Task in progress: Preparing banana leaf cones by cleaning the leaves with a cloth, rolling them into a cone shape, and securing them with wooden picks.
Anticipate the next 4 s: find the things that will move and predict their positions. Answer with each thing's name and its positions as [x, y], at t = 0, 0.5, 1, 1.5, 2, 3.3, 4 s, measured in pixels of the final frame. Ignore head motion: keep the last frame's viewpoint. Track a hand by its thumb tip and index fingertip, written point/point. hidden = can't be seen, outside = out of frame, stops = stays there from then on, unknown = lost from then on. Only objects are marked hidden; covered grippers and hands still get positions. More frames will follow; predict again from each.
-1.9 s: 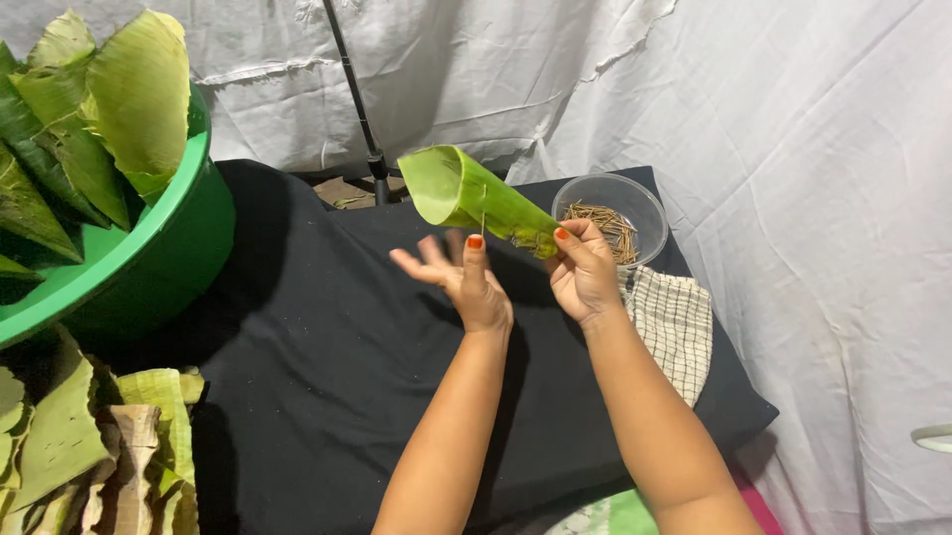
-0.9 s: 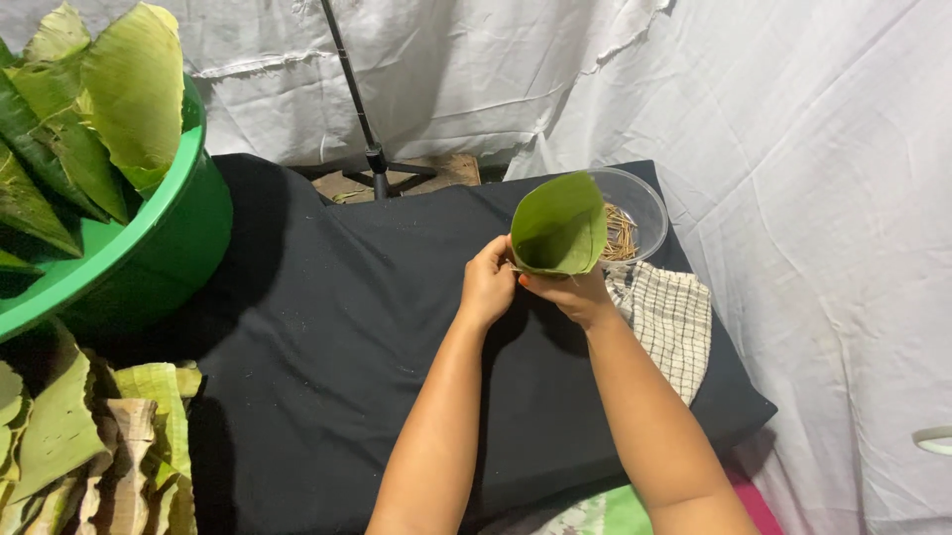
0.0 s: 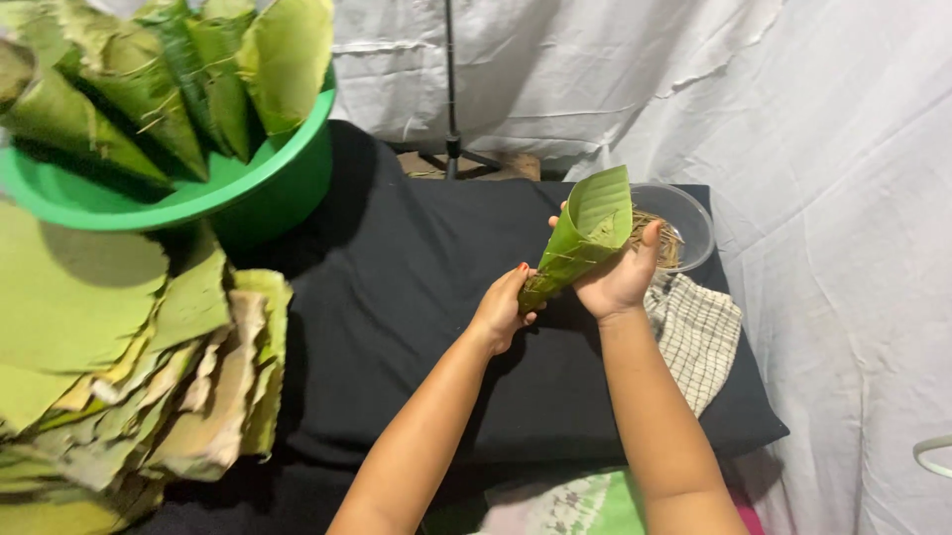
rolled banana leaf cone: [583, 238] [451, 187] [206, 56] [213, 72] [221, 70] [220, 72] [191, 86]
left hand: [525, 263]/[537, 272] [398, 212]/[416, 216] [157, 83]/[202, 97] [180, 76]/[210, 93] [207, 96]/[188, 70] [212, 108]/[190, 80] [54, 47]/[113, 55]
right hand: [663, 225]/[590, 194] [524, 136]/[467, 123] outside [226, 28]/[227, 35] [214, 41]/[227, 30] [221, 34]/[211, 13] outside/[180, 2]

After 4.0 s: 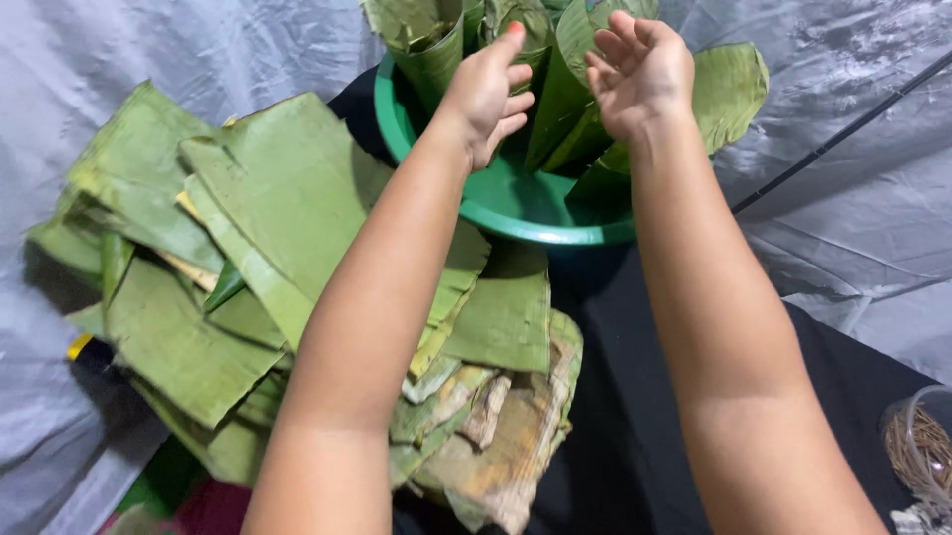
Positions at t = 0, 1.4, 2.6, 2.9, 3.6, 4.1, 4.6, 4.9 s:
flat banana leaf piece: [305, 205] [366, 190] [488, 327] [668, 398] [764, 484] [804, 531] outside outside
white checkered cloth: [919, 523] [919, 523] [919, 523] [919, 523] [919, 523] outside outside [705, 449]
left hand: [513, 30]/[518, 42] [295, 226]/[288, 214] [361, 318]/[353, 306] [530, 387]/[520, 383] [623, 438]/[613, 415] [609, 457]/[612, 420] [607, 405]/[578, 419] [602, 407]/[587, 404]
right hand: [646, 24]/[616, 17] [449, 301]/[433, 291] [643, 426]/[644, 397] [802, 493]/[808, 470] outside outside outside [752, 502]/[767, 478]

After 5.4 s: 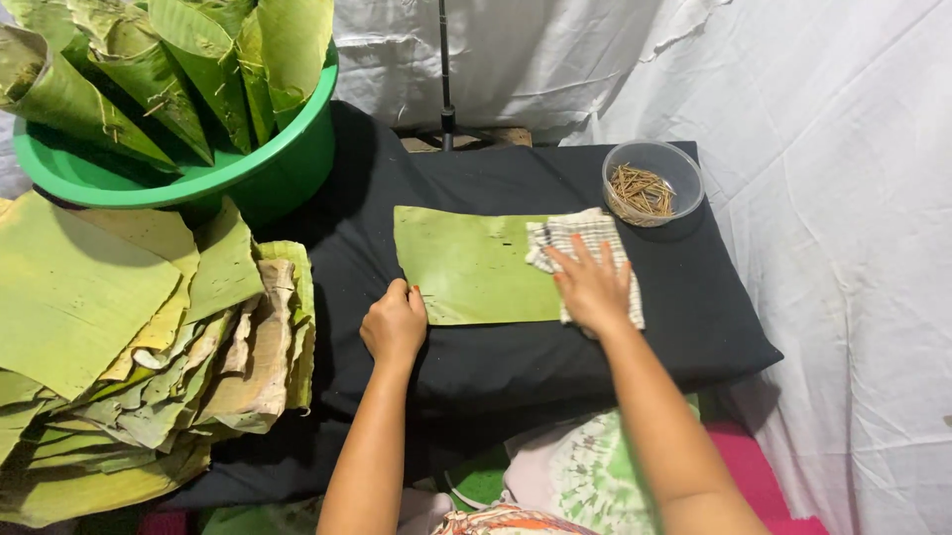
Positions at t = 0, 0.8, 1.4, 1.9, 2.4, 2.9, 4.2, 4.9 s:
white checkered cloth: [586, 265] [533, 256] [578, 233] [558, 275] [618, 245] [543, 257] [602, 279] [499, 292]
right hand: [559, 274]/[549, 252] [500, 269]/[492, 246] [560, 223]/[551, 211] [536, 281]/[528, 257] [619, 251]/[611, 230] [522, 264]/[523, 233] [592, 283]/[590, 264] [607, 275]/[619, 254]

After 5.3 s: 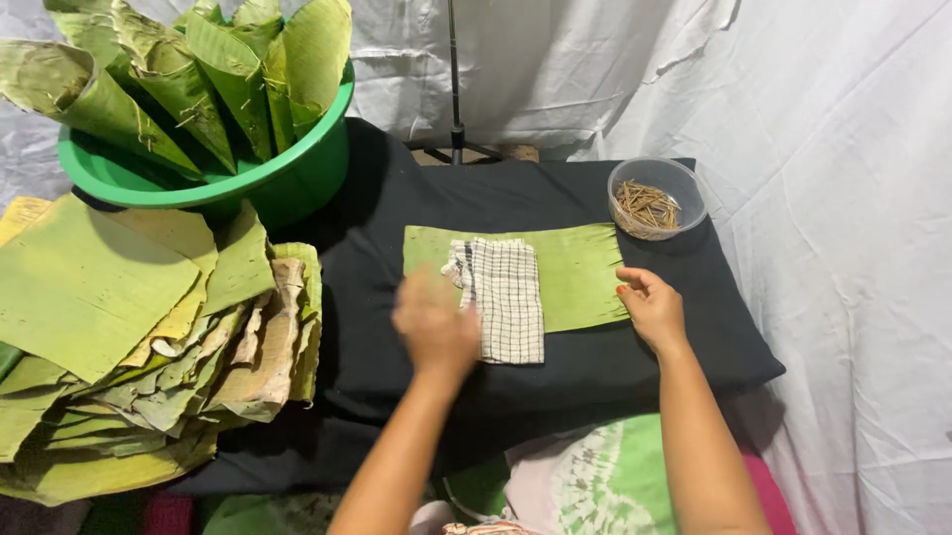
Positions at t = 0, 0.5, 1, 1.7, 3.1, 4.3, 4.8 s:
white checkered cloth: [500, 299] [459, 285] [397, 278] [455, 278] [417, 246] [435, 284] [504, 282]
left hand: [471, 305]/[449, 272] [517, 300]/[507, 276] [418, 281]/[423, 254] [497, 295]/[479, 264] [448, 259]/[438, 236] [469, 289]/[446, 265] [518, 285]/[516, 257]

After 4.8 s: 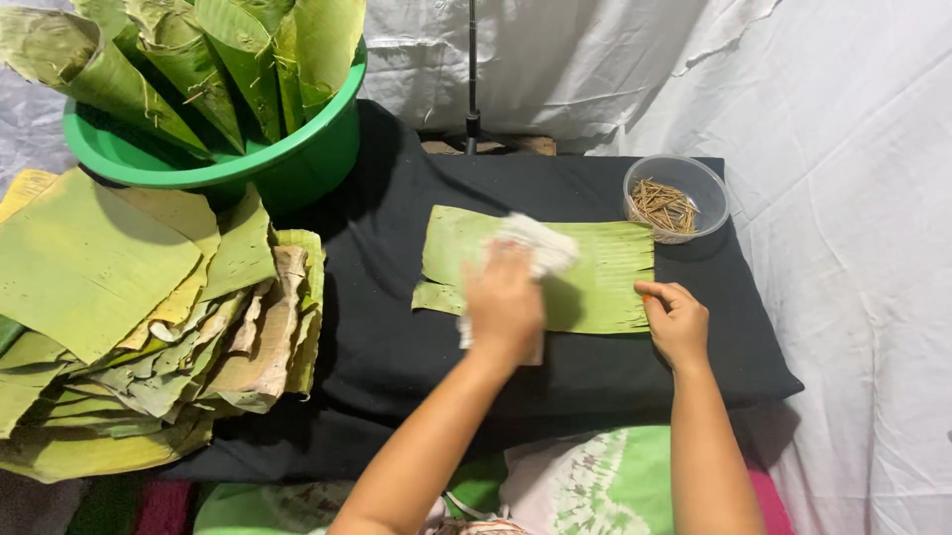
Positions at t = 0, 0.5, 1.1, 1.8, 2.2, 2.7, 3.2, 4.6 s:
flat banana leaf piece: [547, 279] [547, 279] [547, 279] [547, 279] [553, 291] [534, 286] [540, 312] [517, 264]
white checkered cloth: [518, 276] [521, 259] [436, 248] [357, 257] stops
left hand: [532, 279]/[531, 250] [560, 273]/[544, 239] [449, 251]/[445, 236] [397, 264]/[374, 240] [416, 314]/[453, 283] [421, 288]/[433, 283] [397, 279]/[409, 273] [420, 231]/[415, 230]
right hand: [647, 301]/[634, 287] [648, 301]/[635, 290] [646, 302]/[633, 290] [657, 301]/[649, 282] [670, 314]/[655, 284] [652, 312]/[650, 301] [683, 286]/[681, 285] [617, 282]/[624, 261]

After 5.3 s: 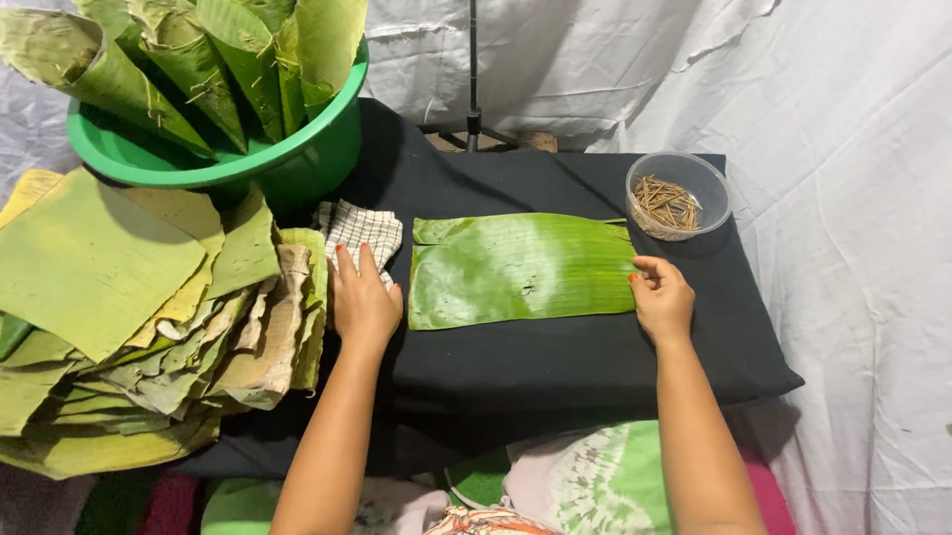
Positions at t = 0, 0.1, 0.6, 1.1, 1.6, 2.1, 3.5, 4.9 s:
white checkered cloth: [360, 250] [360, 251] [467, 290] [515, 279] [477, 259] [417, 255] [422, 232] [468, 261]
left hand: [393, 291]/[365, 250] [375, 286]/[361, 267] [499, 284]/[483, 270] [576, 313]/[558, 274] [526, 277]/[520, 252] [426, 261]/[425, 235] [429, 231]/[420, 220] [475, 254]/[471, 233]

